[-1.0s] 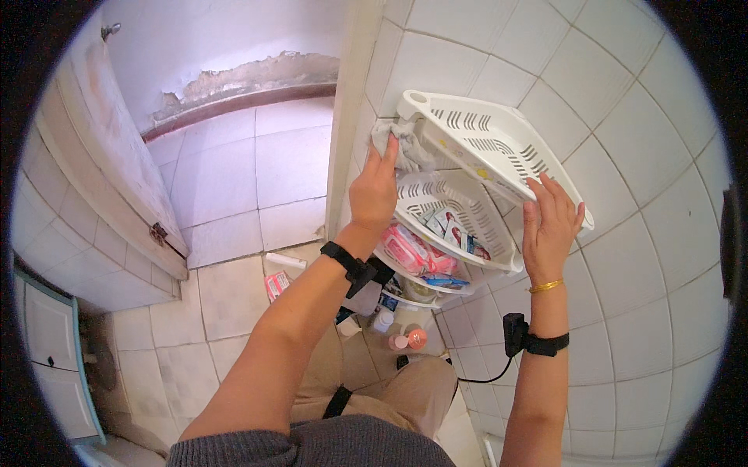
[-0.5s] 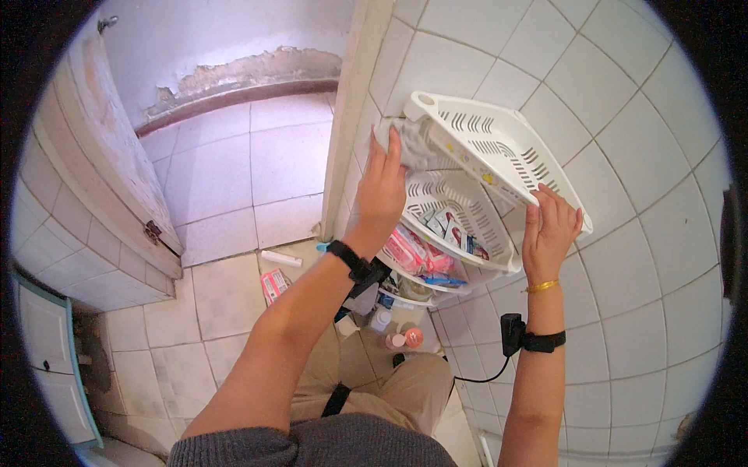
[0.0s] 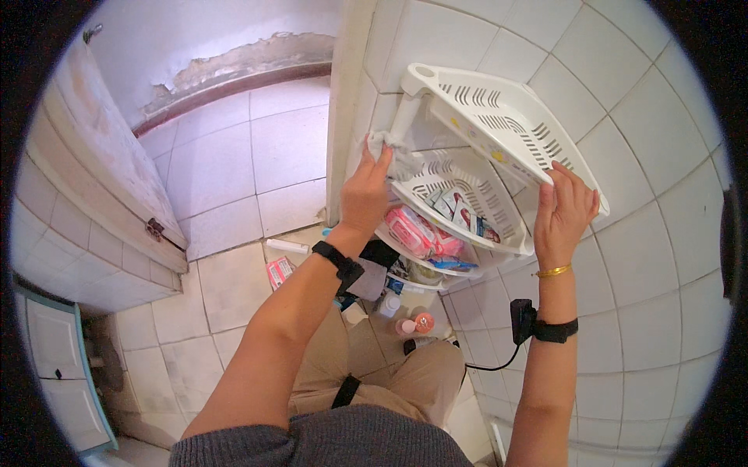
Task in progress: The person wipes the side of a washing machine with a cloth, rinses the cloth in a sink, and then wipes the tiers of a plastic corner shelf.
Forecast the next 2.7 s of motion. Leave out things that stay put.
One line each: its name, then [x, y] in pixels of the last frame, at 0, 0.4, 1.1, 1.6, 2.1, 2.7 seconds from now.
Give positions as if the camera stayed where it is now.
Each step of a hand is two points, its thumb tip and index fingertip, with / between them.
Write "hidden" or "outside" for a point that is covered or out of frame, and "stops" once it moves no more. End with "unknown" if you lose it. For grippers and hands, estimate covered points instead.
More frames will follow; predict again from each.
grey-white cleaning cloth: [393, 154] [436, 208] [439, 194] [442, 183] [442, 183] hidden
blue, white and red sachet: [460, 212] [460, 212] [460, 212] [480, 229] [484, 224] [447, 192]
left hand: [382, 167]/[391, 141] [405, 214]/[424, 192] [424, 182]/[428, 174] [472, 223]/[472, 206] [467, 215]/[464, 205] [425, 180]/[418, 170]
right hand: [546, 184]/[548, 174] [543, 185]/[548, 177] [539, 183]/[544, 177] [537, 188]/[546, 165] [545, 212]/[564, 183] [480, 242]/[484, 211]

